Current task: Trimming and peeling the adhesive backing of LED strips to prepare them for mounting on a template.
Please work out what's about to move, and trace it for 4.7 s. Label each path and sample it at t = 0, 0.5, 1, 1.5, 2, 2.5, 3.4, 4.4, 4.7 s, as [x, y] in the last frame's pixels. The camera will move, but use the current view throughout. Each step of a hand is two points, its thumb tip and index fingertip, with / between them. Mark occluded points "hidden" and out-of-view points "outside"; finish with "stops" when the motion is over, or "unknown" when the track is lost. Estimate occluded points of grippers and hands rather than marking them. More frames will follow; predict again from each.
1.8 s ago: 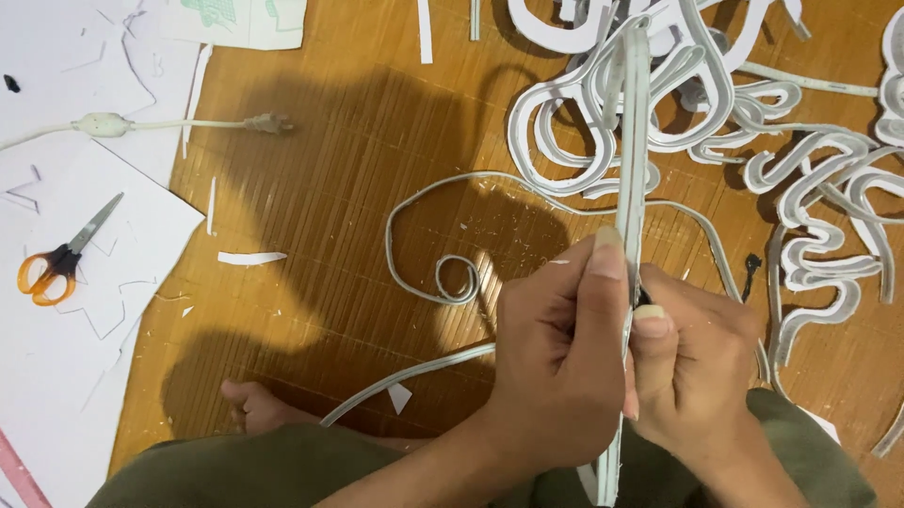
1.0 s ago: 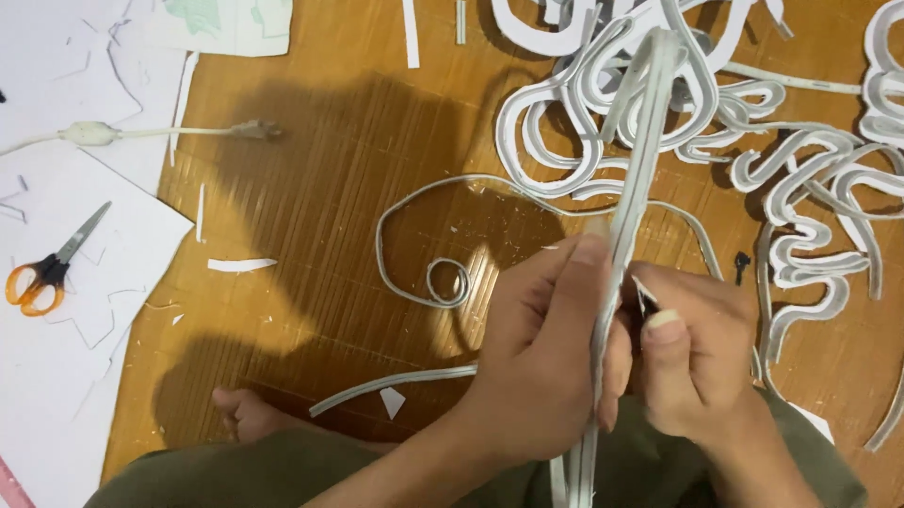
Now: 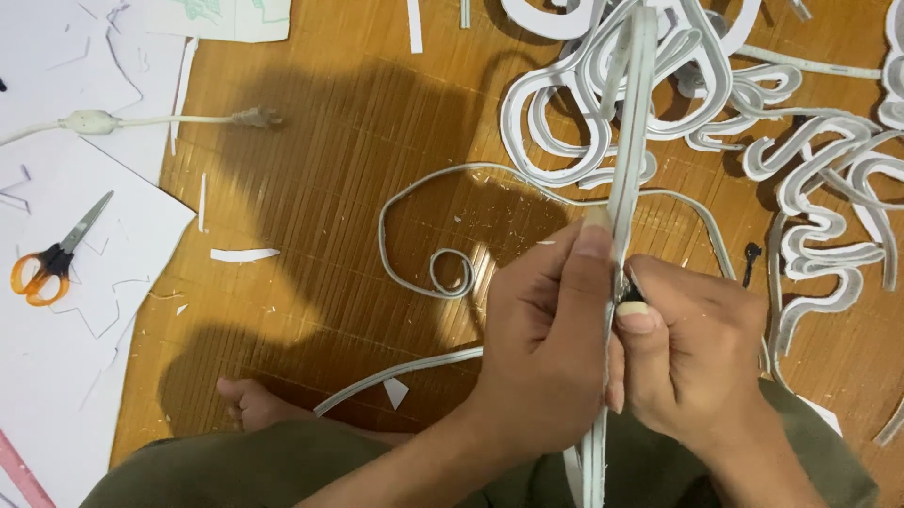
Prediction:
white LED strip: [621, 237] [613, 240] [629, 255] [630, 239] [625, 239] [619, 243] stops
orange and black utility knife: [630, 291] [627, 293] [695, 270] [634, 306] [636, 281] [628, 303] [628, 301] [637, 311] [632, 308]
left hand: [600, 249]/[624, 300] [596, 260]/[611, 325] [600, 277]/[628, 342] [602, 252]/[626, 306] [608, 261]/[633, 324] [595, 256]/[619, 314] [592, 258]/[618, 316] [586, 260]/[611, 311] [591, 263]/[614, 319]
right hand: [627, 288]/[624, 349] [625, 291]/[624, 348] [720, 252]/[642, 284] [644, 301]/[645, 346] [652, 277]/[627, 328] [658, 280]/[648, 352] [662, 272]/[626, 318] [649, 293]/[646, 345] [653, 287]/[655, 347]

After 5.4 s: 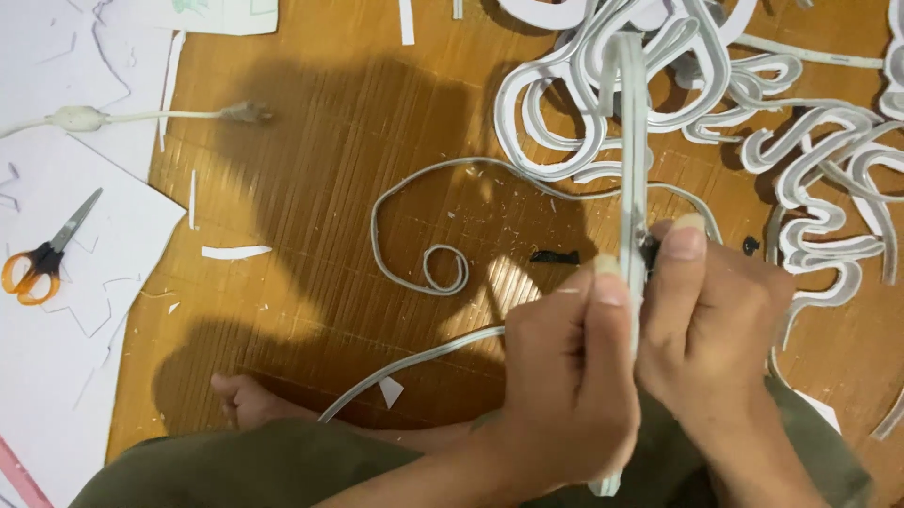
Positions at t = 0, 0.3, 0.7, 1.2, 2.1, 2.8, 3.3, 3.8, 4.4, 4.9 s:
white LED strip: [631, 254] [603, 242] [613, 242] [610, 244] [629, 245] [626, 247] [605, 241] [601, 238] [587, 234] [579, 234]
orange and black utility knife: [650, 251] [621, 292] [621, 290] [619, 290] [632, 300] [632, 296] [615, 293] [618, 288] [607, 290] [607, 290]
left hand: [615, 292]/[633, 346] [584, 260]/[614, 300] [595, 260]/[616, 296] [594, 262]/[612, 307] [605, 261]/[617, 321] [607, 265]/[616, 326] [584, 252]/[600, 316] [585, 260]/[598, 316] [569, 249]/[591, 306] [568, 256]/[579, 316]
right hand: [683, 229]/[645, 261] [655, 261]/[624, 308] [650, 260]/[647, 325] [654, 258]/[630, 312] [657, 269]/[667, 337] [674, 260]/[637, 304] [652, 258]/[616, 300] [655, 255]/[624, 303] [641, 255]/[606, 292] [643, 259]/[611, 305]

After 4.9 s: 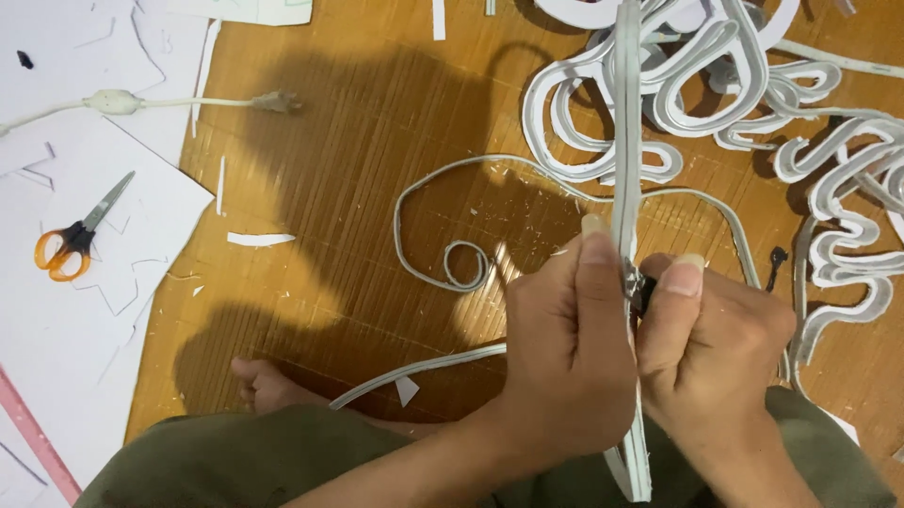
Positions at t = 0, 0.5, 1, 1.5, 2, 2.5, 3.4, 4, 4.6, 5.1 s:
white LED strip: [624, 233] [616, 237] [629, 242] [657, 245] [677, 252] [656, 233] [654, 234] [656, 235] [659, 237] [646, 224]
orange and black utility knife: [643, 292] [642, 288] [655, 301] [737, 294] [764, 286] [753, 320] [770, 305] [779, 311] [776, 279] [741, 265]
left hand: [611, 255]/[620, 317] [609, 258]/[620, 319] [617, 266]/[626, 327] [630, 262]/[648, 313] [646, 248]/[659, 323] [640, 247]/[655, 293] [642, 247]/[652, 285] [642, 251]/[651, 292] [638, 251]/[651, 293] [635, 262]/[620, 263]
right hand: [685, 262]/[646, 308] [685, 258]/[646, 291] [683, 269]/[651, 332] [660, 308]/[681, 254] [708, 251]/[689, 269] [676, 277]/[687, 247] [673, 272]/[689, 261] [676, 272]/[688, 269] [671, 277]/[683, 253] [667, 249]/[674, 249]

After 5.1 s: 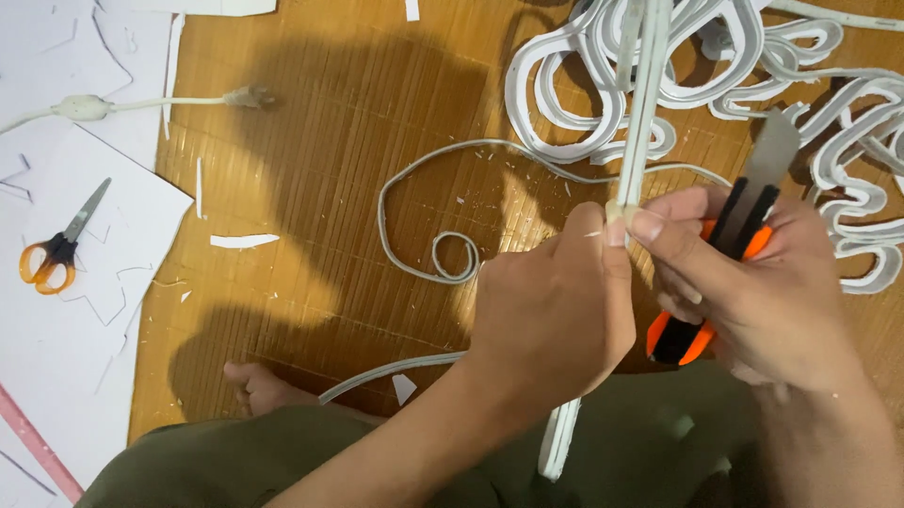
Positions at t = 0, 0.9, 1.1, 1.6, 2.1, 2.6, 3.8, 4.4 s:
white LED strip: [627, 205] [606, 196] [605, 196] [600, 199] [624, 196] [625, 201] [654, 221] [645, 213]
orange and black utility knife: [727, 243] [675, 249] [696, 243] [685, 267] [716, 229] [697, 232] [767, 249] [654, 256]
left hand: [615, 246]/[601, 247] [605, 226]/[607, 214] [600, 232]/[596, 226] [602, 222]/[584, 235] [621, 243]/[606, 251] [621, 240]/[600, 253] [618, 206]/[610, 302] [620, 202]/[671, 108]
right hand: [651, 230]/[658, 230] [620, 219]/[613, 218] [622, 221]/[624, 223] [616, 222]/[630, 235] [644, 193]/[639, 209] [649, 202]/[646, 202] [898, 190]/[716, 261] [667, 244]/[661, 295]

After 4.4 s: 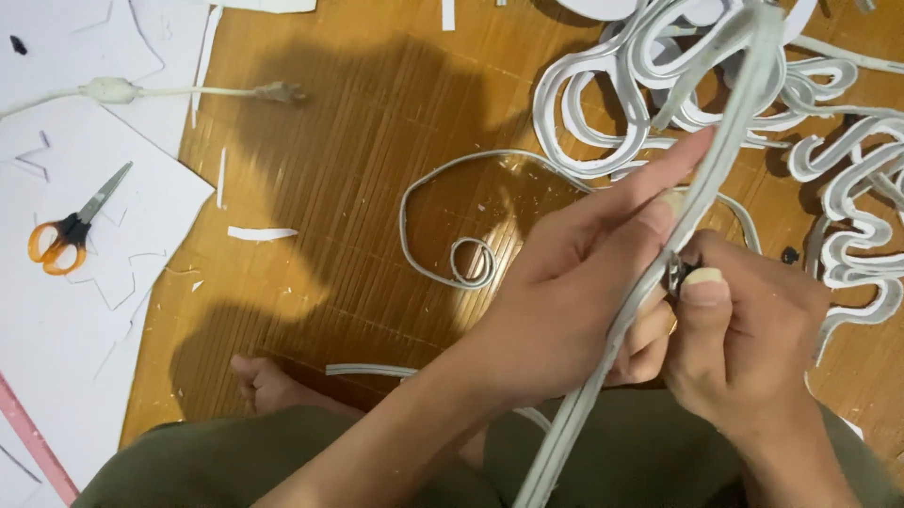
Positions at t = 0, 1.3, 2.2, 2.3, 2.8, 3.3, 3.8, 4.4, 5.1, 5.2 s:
white LED strip: [682, 233] [658, 239] [667, 244] [668, 244] [665, 240] [654, 229] [652, 223] [652, 230] [696, 251] [695, 251]
orange and black utility knife: [682, 275] [676, 285] [688, 285] [695, 286] [699, 292] [681, 277] [680, 275] [722, 273] [787, 270] [786, 303]
left hand: [661, 221]/[712, 133] [664, 266]/[628, 154] [644, 254]/[648, 153] [644, 255]/[645, 152] [638, 257]/[636, 149] [637, 248]/[673, 185] [640, 258]/[664, 189] [648, 276]/[658, 191] [669, 275]/[685, 177] [668, 268]/[693, 181]
right hand: [698, 264]/[686, 314] [694, 270]/[667, 308] [691, 290]/[674, 275] [695, 300]/[704, 259] [694, 299]/[762, 273] [679, 288]/[725, 272] [682, 291]/[732, 276] [676, 291]/[715, 302] [775, 252]/[747, 223] [719, 312]/[719, 245]

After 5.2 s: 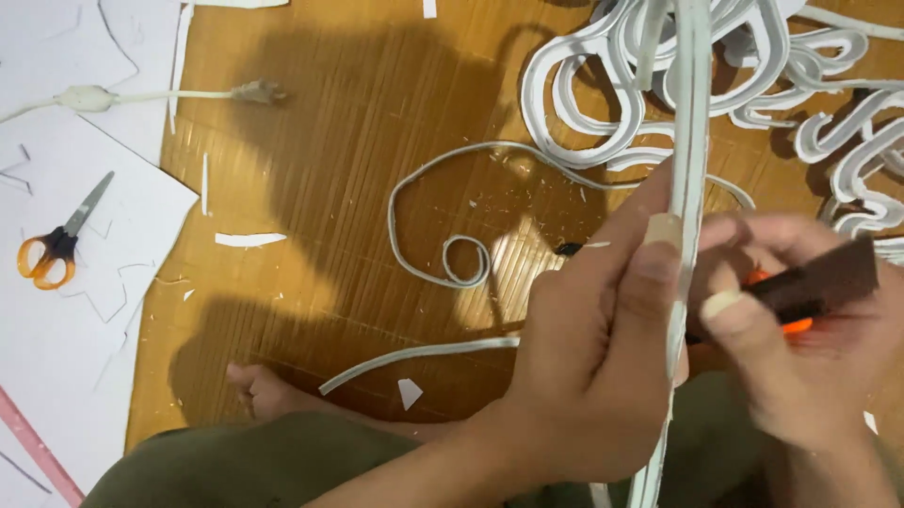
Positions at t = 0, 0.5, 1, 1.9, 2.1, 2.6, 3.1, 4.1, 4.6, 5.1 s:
white LED strip: [688, 243] [713, 241] [660, 202] [670, 228] [644, 205] [656, 219] [648, 217] [664, 235] [646, 228] [643, 217]
orange and black utility knife: [784, 294] [808, 269] [727, 287] [687, 307] [705, 292] [728, 258] [746, 292] [751, 309] [741, 300] [734, 306]
left hand: [658, 262]/[685, 168] [697, 244]/[756, 183] [634, 177]/[724, 122] [652, 219]/[698, 127] [625, 209]/[655, 115] [644, 214]/[658, 108] [627, 213]/[637, 115] [641, 220]/[655, 121] [621, 209]/[638, 110] [627, 222]/[598, 103]
right hand: [715, 303]/[715, 234] [741, 244]/[745, 269] [762, 239]/[684, 272] [674, 314]/[665, 292] [686, 298]/[676, 269] [702, 243]/[716, 273] [659, 275]/[682, 247] [686, 274]/[694, 256] [657, 286]/[688, 257] [663, 263]/[677, 238]

